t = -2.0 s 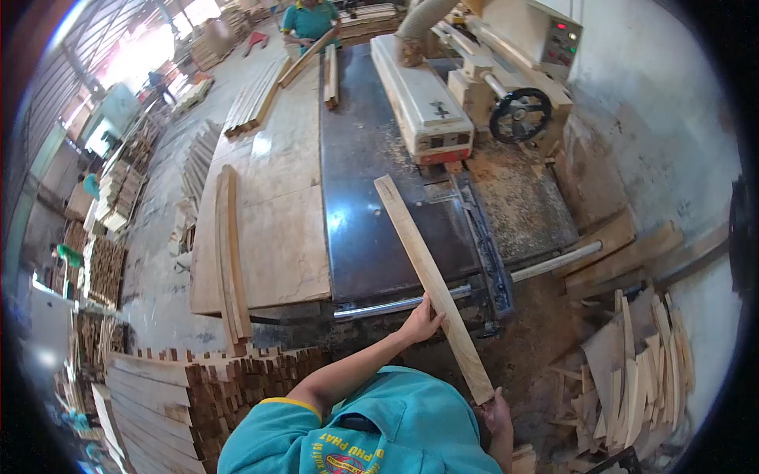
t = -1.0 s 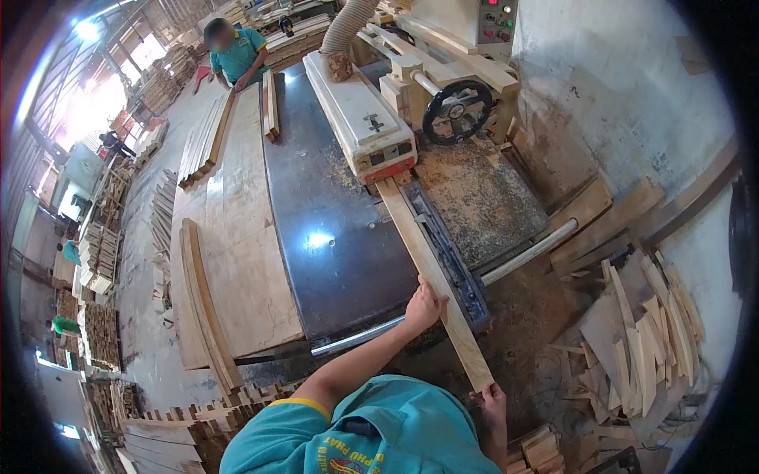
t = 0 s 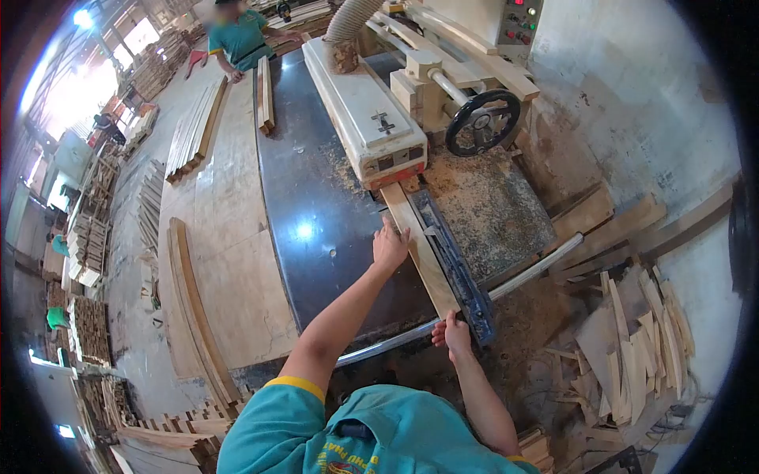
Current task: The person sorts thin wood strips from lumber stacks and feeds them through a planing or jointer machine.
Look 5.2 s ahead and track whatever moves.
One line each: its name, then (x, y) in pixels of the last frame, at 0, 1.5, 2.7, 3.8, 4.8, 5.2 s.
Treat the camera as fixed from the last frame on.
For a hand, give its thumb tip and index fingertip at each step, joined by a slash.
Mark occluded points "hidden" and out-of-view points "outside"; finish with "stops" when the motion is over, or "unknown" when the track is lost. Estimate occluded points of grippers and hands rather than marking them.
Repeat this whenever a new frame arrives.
long pale wooden plank: (199, 310) (239, 311) (417, 327) (434, 274) (395, 202) (386, 199)
left hand: (406, 231)/(383, 218) (296, 378)/(305, 372) (436, 359)/(424, 340) (446, 297)/(422, 275) (384, 249)/(371, 240) (239, 345)/(241, 345)
right hand: (452, 311)/(437, 327) (351, 370)/(350, 370) (483, 421)/(478, 414) (480, 380)/(475, 377) (443, 292)/(428, 308) (424, 254)/(410, 269)

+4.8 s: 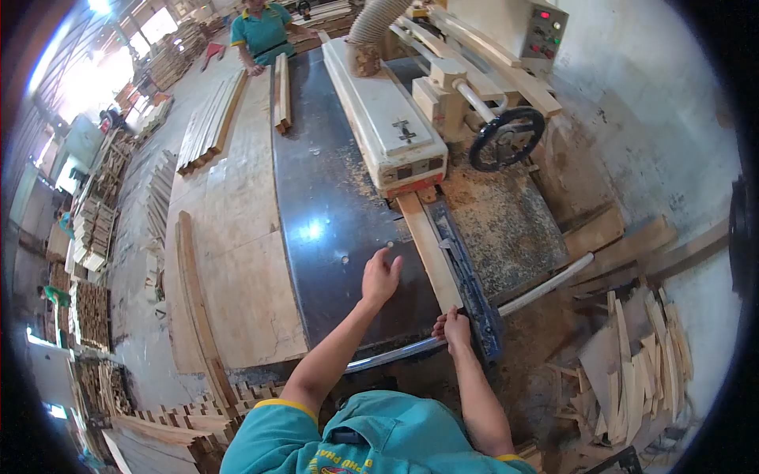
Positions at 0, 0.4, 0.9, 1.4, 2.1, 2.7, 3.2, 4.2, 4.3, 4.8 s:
long pale wooden plank: (413, 213) (403, 210) (394, 226) hidden hidden hidden hidden hidden hidden hidden
long pale wooden plank: (198, 306) (198, 306) (204, 311) (242, 327) (343, 382) (459, 370) (478, 349) (446, 226) (439, 219) (353, 326)
left hand: (399, 260)/(386, 250) (243, 346)/(246, 345) (234, 398)/(235, 389) (319, 391)/(319, 385) (372, 371)/(356, 362) (461, 368)/(444, 341) (472, 344)/(448, 320) (427, 236)/(407, 221) (427, 233)/(408, 222) outside
right hand: (454, 306)/(438, 321) (438, 267)/(423, 281) (420, 308)/(406, 319) (360, 374)/(356, 378) (470, 411)/(467, 406) (494, 443)/(493, 435) (496, 432)/(499, 420) (469, 340)/(456, 356) (466, 332)/(452, 347) (448, 288)/(432, 302)

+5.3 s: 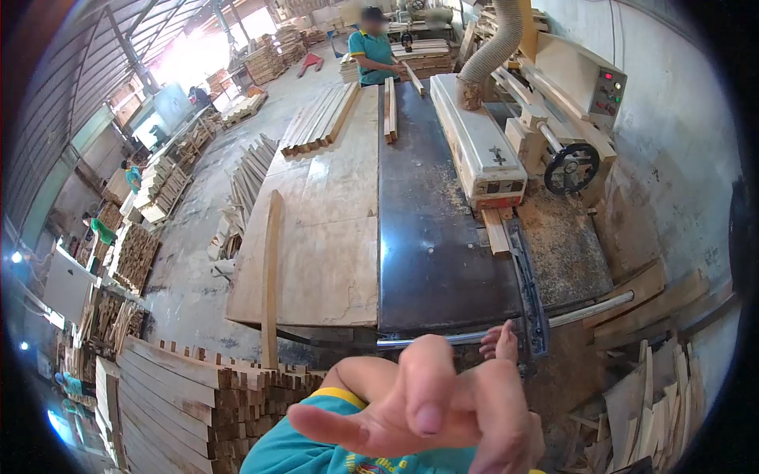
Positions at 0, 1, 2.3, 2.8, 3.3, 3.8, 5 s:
long tan wooden plank: (270, 277) (270, 277) (327, 282) (357, 288) (430, 309) (490, 330) (515, 274)
left hand: (321, 429)/(431, 455) (338, 296)/(368, 287) (374, 354)/(374, 350) (418, 382)/(409, 360) (423, 338)/(416, 326) (493, 359)/(486, 337) (514, 292)/(499, 272)
right hand: (510, 320)/(490, 332) (501, 359)/(482, 373) (416, 361)/(416, 359) (425, 358)/(421, 357) (517, 394)/(498, 396) (511, 449)/(518, 439) (521, 394)/(521, 393)

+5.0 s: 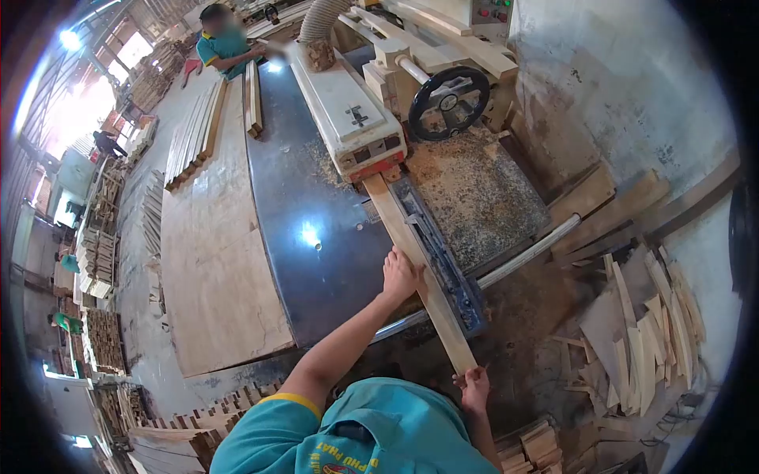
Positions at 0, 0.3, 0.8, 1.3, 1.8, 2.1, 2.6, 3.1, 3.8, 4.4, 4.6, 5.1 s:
long tan wooden plank: (412, 251) (395, 216) (362, 191) (346, 184) (323, 202) (323, 202) hidden hidden hidden hidden hidden hidden
pale wood strip: (256, 98) (256, 98) (256, 98) (256, 98) (256, 98) (256, 98) (256, 98) (256, 98) (256, 98) (239, 153) (251, 167) (277, 229)
brown-edged wood strip: (249, 98) (249, 98) (249, 98) (249, 98) (249, 98) (249, 98) (249, 98) (249, 98) (249, 98) (231, 155) (241, 167) (262, 217)
left hand: (422, 266)/(397, 247) (408, 236)/(382, 218) (375, 214)/(358, 202) (314, 298)/(313, 294) (321, 306)/(324, 300) (315, 289)/(318, 285) (298, 246)/(300, 244) (259, 194)/(251, 188) (276, 199)/(276, 200) (258, 189)/(242, 187) (275, 203)/(256, 203) (317, 294)/(295, 285)
right hand: (469, 369)/(470, 367) (458, 339)/(441, 357) (433, 292)/(419, 311) (408, 245)/(395, 263) (386, 314)/(383, 319) (434, 356)/(429, 358) (432, 344)/(429, 344) (424, 341)/(424, 340) (428, 349)/(429, 347) (432, 357)/(434, 355) (434, 361)/(437, 358) (329, 340)/(339, 318)

